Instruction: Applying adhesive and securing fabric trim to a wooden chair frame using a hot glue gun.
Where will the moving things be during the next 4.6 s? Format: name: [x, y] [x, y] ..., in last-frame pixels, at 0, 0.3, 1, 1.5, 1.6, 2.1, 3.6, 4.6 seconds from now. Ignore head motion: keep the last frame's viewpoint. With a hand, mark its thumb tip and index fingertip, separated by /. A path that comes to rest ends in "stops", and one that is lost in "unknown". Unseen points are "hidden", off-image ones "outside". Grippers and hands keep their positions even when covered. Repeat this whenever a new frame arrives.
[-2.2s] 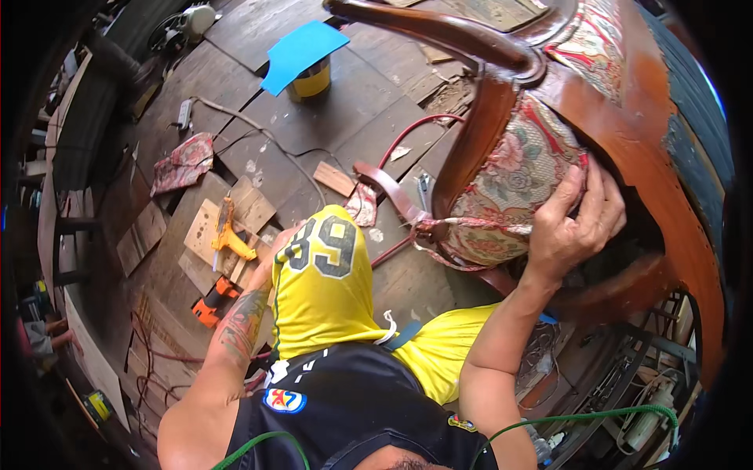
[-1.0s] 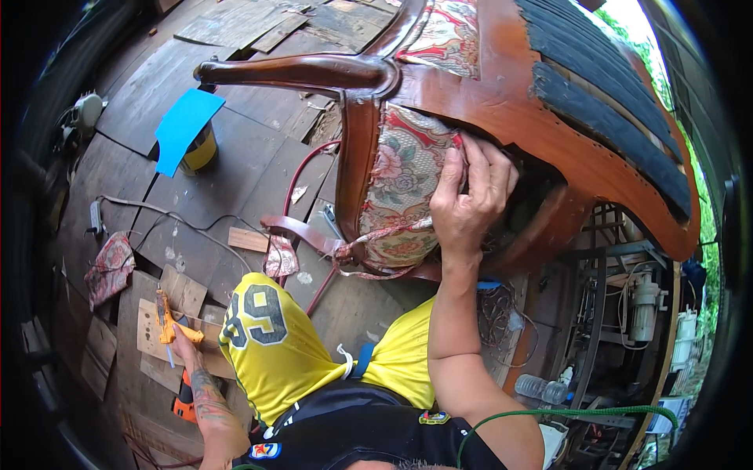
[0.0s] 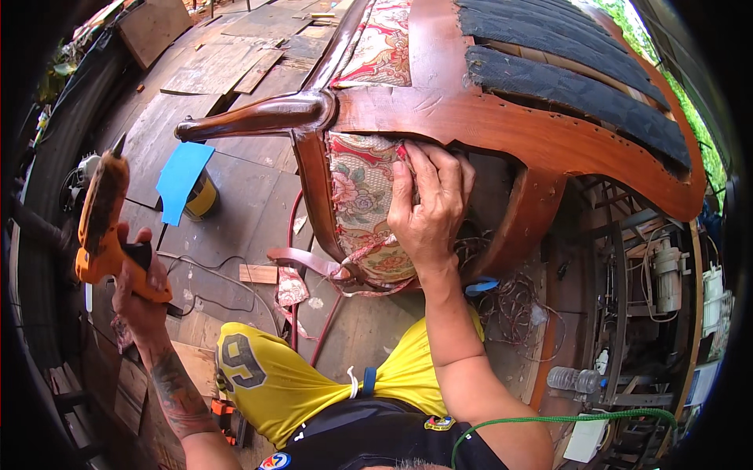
yellow hot glue gun: [104, 229] [112, 127] [254, 159] [292, 206] [296, 209] [323, 200] stops
floral fabric trim strip: [367, 249] [377, 236] [359, 243] [361, 240] [362, 239] [366, 236] hidden hidden
left hand: [125, 265]/[126, 227] [141, 165]/[169, 124] [236, 209]/[242, 172] [260, 259]/[262, 194] [264, 264]/[265, 196] [284, 246]/[287, 183] [292, 220]/[288, 181] [291, 222]/[284, 183]
right hand: [402, 164]/[408, 146] [415, 147]/[421, 130] [408, 170]/[416, 149] [403, 171]/[410, 149] [398, 171]/[408, 150] [395, 171]/[404, 152] [392, 186]/[400, 150] [395, 186]/[401, 149]

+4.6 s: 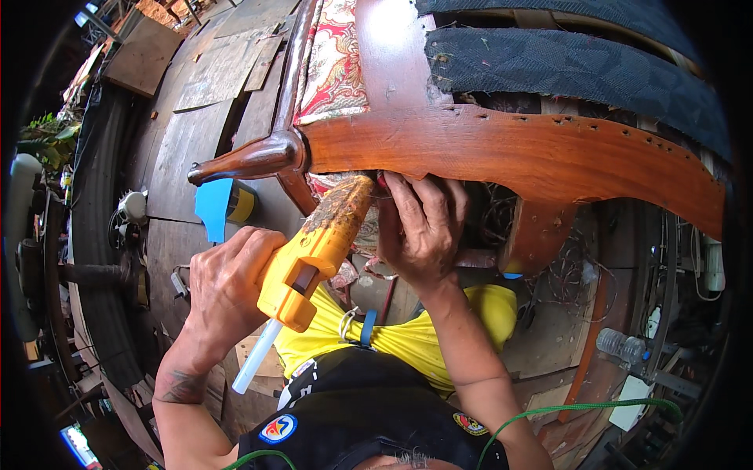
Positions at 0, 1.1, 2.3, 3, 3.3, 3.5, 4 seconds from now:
left hand: [298, 271]/[280, 244] [292, 270]/[277, 246] [287, 274]/[273, 251] [284, 275]/[270, 253] stops

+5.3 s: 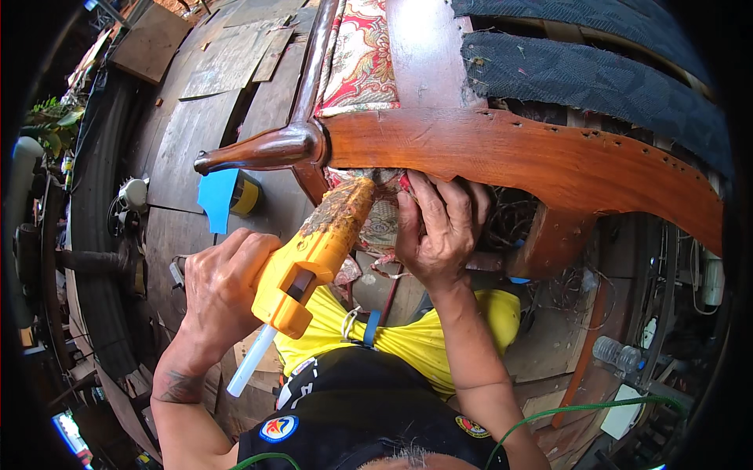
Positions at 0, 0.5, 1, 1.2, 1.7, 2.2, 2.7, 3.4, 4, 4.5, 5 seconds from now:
yellow hot glue gun: [313, 250] [311, 247] [307, 247] [305, 248] [302, 249] [301, 250] [306, 250] [301, 254] stops

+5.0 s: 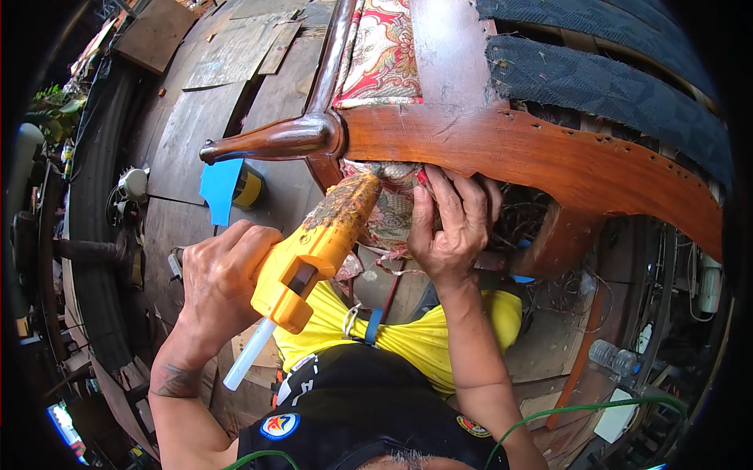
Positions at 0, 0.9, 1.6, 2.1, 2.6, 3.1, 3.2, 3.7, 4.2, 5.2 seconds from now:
yellow hot glue gun: [314, 244] [297, 242] [121, 285] [233, 339] [241, 345] stops
floral fabric trim strip: [395, 253] [396, 255] [383, 250] [411, 241] [402, 243] [418, 222] [415, 221] [389, 217] [394, 196] [396, 176]
left hand: [292, 265]/[274, 244] [274, 263]/[259, 240] [147, 280]/[141, 278] [246, 334]/[236, 348] [242, 315]/[225, 314] [406, 249]/[403, 222] [403, 247]/[398, 224] [383, 237]/[381, 216] [377, 207]/[371, 201] [374, 198]/[379, 184]
right hand: [423, 190]/[432, 165] [423, 190]/[433, 164] [435, 190]/[456, 157] [471, 174]/[480, 148] [444, 197]/[452, 164] [440, 194]/[440, 164] [444, 193]/[442, 164] [444, 191]/[441, 163] [437, 185]/[439, 161] [431, 182]/[432, 160]

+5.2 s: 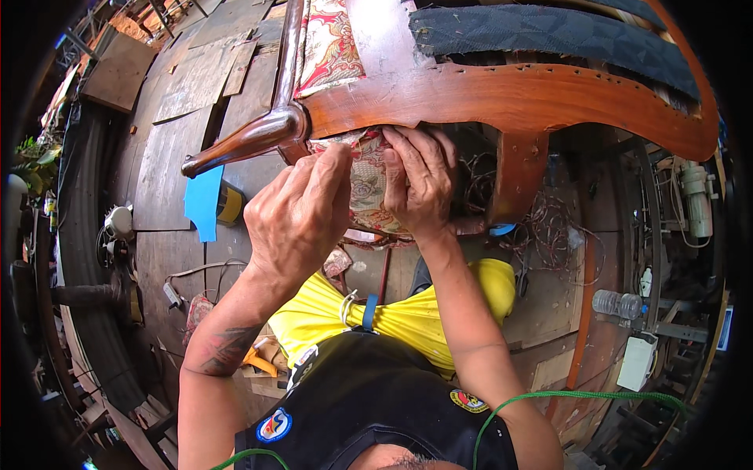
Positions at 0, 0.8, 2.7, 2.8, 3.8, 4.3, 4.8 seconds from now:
floral fabric trim strip: [356, 148] [354, 155] [334, 140] [333, 140] [335, 139] [334, 139] [342, 137]
left hand: [340, 168]/[341, 154] [332, 169]/[340, 158] [320, 151]/[315, 138] [320, 151]/[316, 139] [319, 150]/[318, 138] [319, 148]/[319, 137] [318, 151]/[326, 136]

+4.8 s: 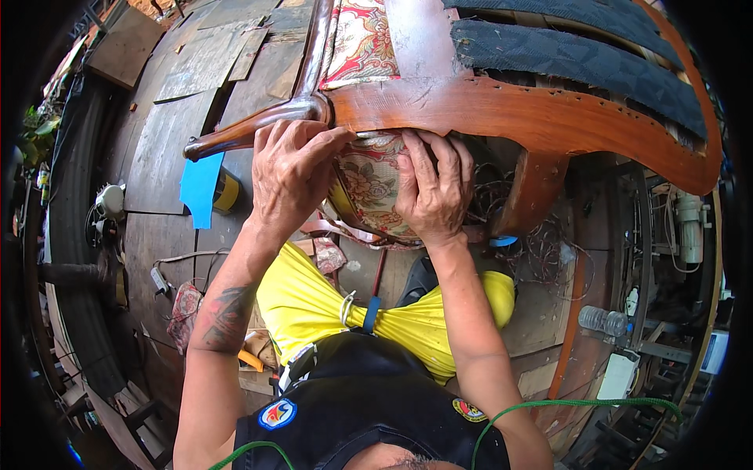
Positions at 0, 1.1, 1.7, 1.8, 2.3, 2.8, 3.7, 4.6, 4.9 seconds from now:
left hand: [334, 147]/[345, 132] [329, 152]/[352, 135] [331, 149]/[350, 133] [332, 150]/[350, 133] [334, 150]/[348, 133] [327, 153]/[348, 139] [358, 146]/[341, 139] [354, 146]/[338, 140] [350, 145]/[335, 140]
right hand: [405, 156]/[408, 132] [393, 150]/[403, 131] [396, 152]/[412, 132] [395, 152]/[411, 132] [396, 151]/[414, 133] [389, 148]/[410, 132] [375, 142]/[407, 130] [365, 165]/[382, 136] [356, 182]/[371, 148]

